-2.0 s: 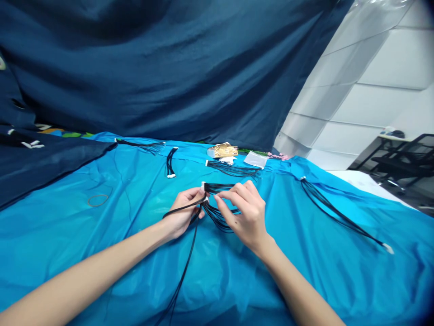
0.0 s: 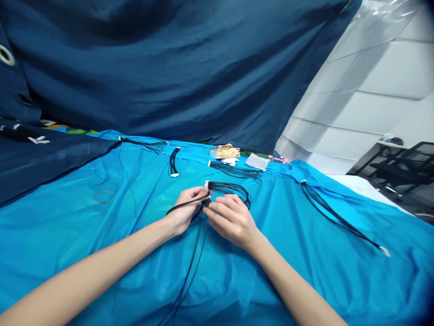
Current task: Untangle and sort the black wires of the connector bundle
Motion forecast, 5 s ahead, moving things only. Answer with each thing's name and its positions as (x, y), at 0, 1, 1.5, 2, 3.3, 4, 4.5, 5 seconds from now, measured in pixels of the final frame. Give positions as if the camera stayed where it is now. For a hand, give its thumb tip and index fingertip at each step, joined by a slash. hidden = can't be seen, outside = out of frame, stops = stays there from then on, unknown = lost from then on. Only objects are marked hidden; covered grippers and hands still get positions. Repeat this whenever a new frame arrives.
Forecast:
left hand: (210, 189)/(210, 198) (210, 187)/(211, 196) (211, 190)/(211, 200) (215, 193)/(214, 205) (206, 187)/(206, 186) stops
right hand: (209, 216)/(203, 213) (226, 198)/(223, 202) (227, 198)/(224, 204) (224, 198)/(224, 205) (204, 215)/(201, 215) (212, 211)/(207, 208) (215, 209)/(207, 206) (261, 176)/(260, 163)

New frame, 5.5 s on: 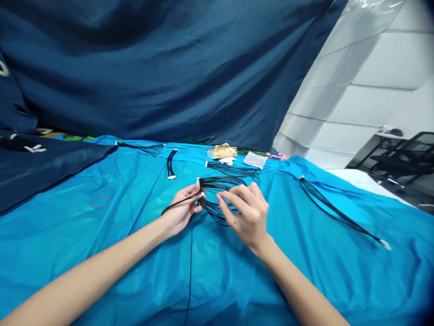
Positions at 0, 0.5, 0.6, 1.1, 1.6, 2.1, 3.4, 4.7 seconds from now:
left hand: (205, 191)/(205, 190) (206, 186)/(208, 196) (206, 186)/(208, 197) (206, 187)/(208, 198) (208, 189)/(210, 199) stops

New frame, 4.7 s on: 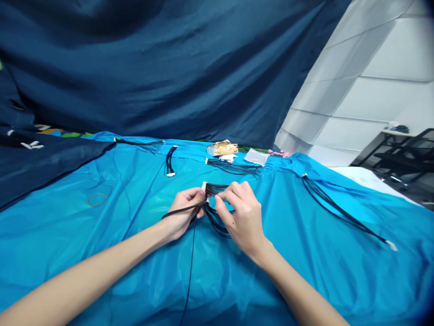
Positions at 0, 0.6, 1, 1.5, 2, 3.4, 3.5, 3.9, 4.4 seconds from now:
black wire bundle with white connectors: (214, 207) (213, 209) (212, 204) (206, 196) (212, 200) stops
left hand: (208, 190)/(211, 200) (208, 192)/(212, 200) (207, 189)/(209, 196) (197, 181)/(199, 189) (205, 190)/(207, 189) (209, 190)/(214, 194) (209, 191)/(214, 195) (209, 191)/(213, 201) (204, 186)/(206, 186)
right hand: (217, 196)/(217, 204) (216, 198)/(216, 204) (215, 198)/(211, 197) (222, 192)/(215, 193) (221, 194)/(216, 194) (218, 196)/(216, 202) (219, 196)/(216, 201) (216, 199)/(213, 203) (219, 194)/(215, 187)

